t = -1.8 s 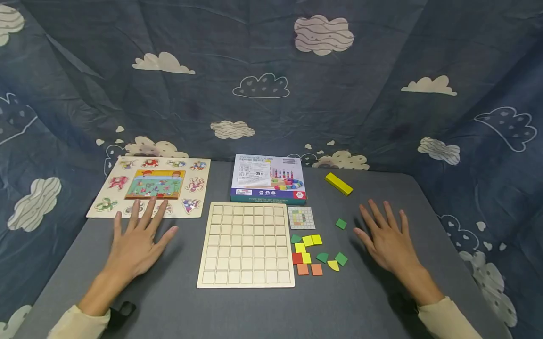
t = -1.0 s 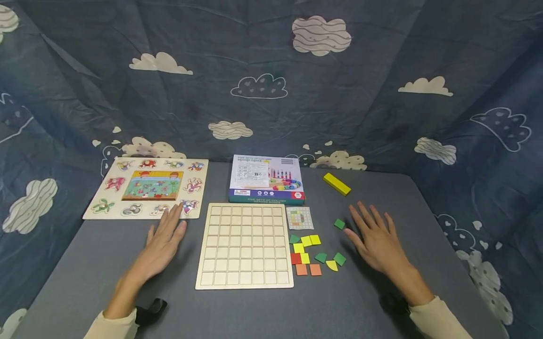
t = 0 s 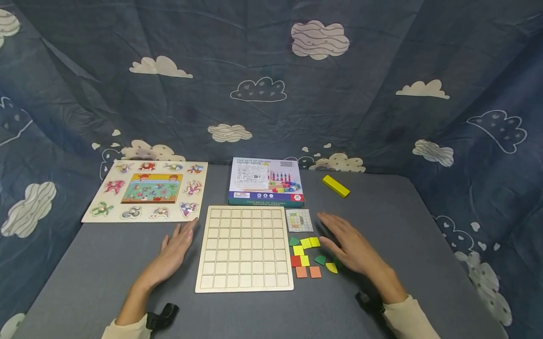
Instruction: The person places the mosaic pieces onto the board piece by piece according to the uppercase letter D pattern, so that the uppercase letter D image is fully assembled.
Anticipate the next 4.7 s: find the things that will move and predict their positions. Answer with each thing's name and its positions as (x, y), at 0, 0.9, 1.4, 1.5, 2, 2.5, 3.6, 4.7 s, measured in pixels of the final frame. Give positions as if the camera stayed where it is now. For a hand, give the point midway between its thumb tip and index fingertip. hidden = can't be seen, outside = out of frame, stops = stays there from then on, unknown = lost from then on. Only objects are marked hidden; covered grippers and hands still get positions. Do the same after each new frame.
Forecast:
green square tile: (338, 226) (338, 226) (338, 226) (338, 226) (338, 226) (339, 226) (333, 223) (290, 215)
left hand: (205, 224) (214, 244) unknown
right hand: (326, 227) (315, 235) (328, 232) (331, 232) (338, 226) (343, 226) (337, 223) (295, 215)

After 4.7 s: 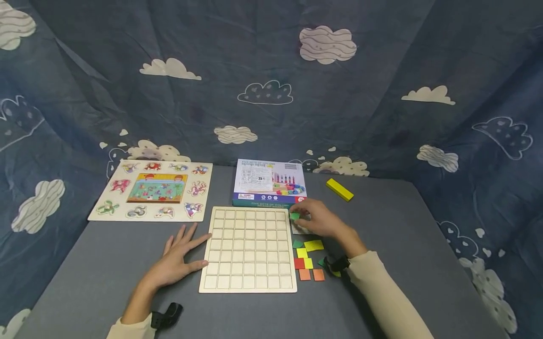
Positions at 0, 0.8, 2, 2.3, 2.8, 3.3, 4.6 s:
green square tile: (294, 217) (257, 219) (231, 223) stops
right hand: (299, 217) (262, 219) (235, 223) (235, 223) (235, 224) (240, 221) (282, 246)

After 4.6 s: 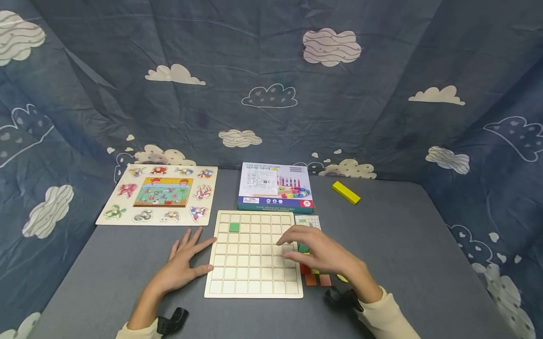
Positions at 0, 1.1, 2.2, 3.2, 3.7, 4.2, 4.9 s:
green square tile: (350, 269) (350, 269) (350, 269) (348, 268) (342, 261) (330, 255) (302, 246)
right hand: (287, 251) (352, 255) (355, 270) (354, 268) (348, 262) (335, 257) (309, 248)

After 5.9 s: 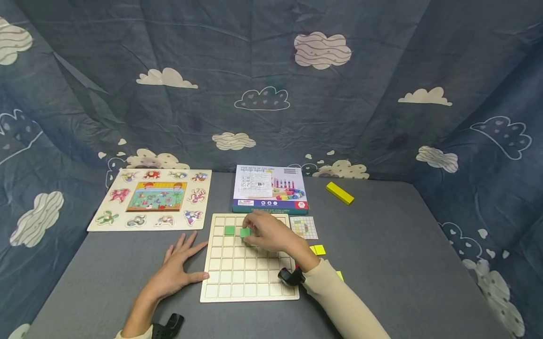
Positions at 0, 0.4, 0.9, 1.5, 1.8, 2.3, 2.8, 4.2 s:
right hand: (253, 233) (248, 231) (248, 230) (248, 231) (248, 232) (248, 232) (248, 231) (302, 237)

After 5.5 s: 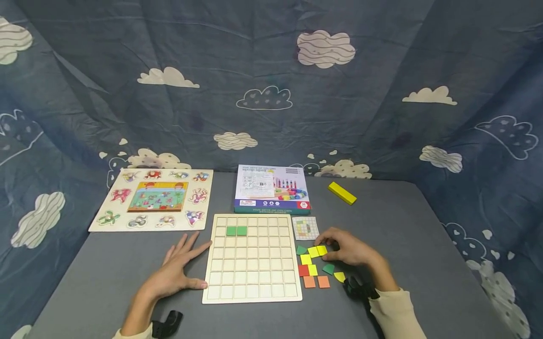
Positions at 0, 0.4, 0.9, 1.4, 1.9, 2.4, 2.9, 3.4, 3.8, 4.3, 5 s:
yellow square tile: (322, 250) (322, 251) (322, 251) (322, 248) (314, 243) (296, 236) (277, 234) (263, 233) (253, 230) stops
right hand: (326, 250) (327, 251) (327, 252) (327, 250) (319, 245) (301, 239) (282, 237) (269, 234) (259, 230) stops

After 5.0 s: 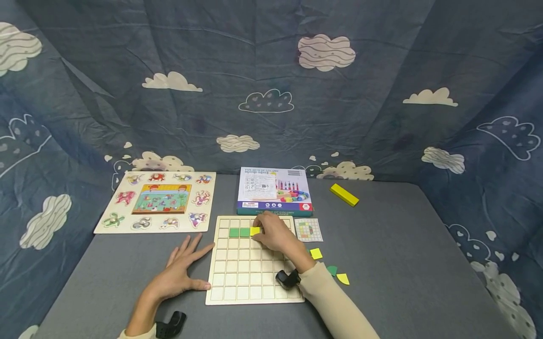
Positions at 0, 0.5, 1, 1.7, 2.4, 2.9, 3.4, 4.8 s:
right hand: (261, 231) (262, 232) (262, 232) (267, 233) (301, 251) (319, 250) (322, 251) (323, 254)

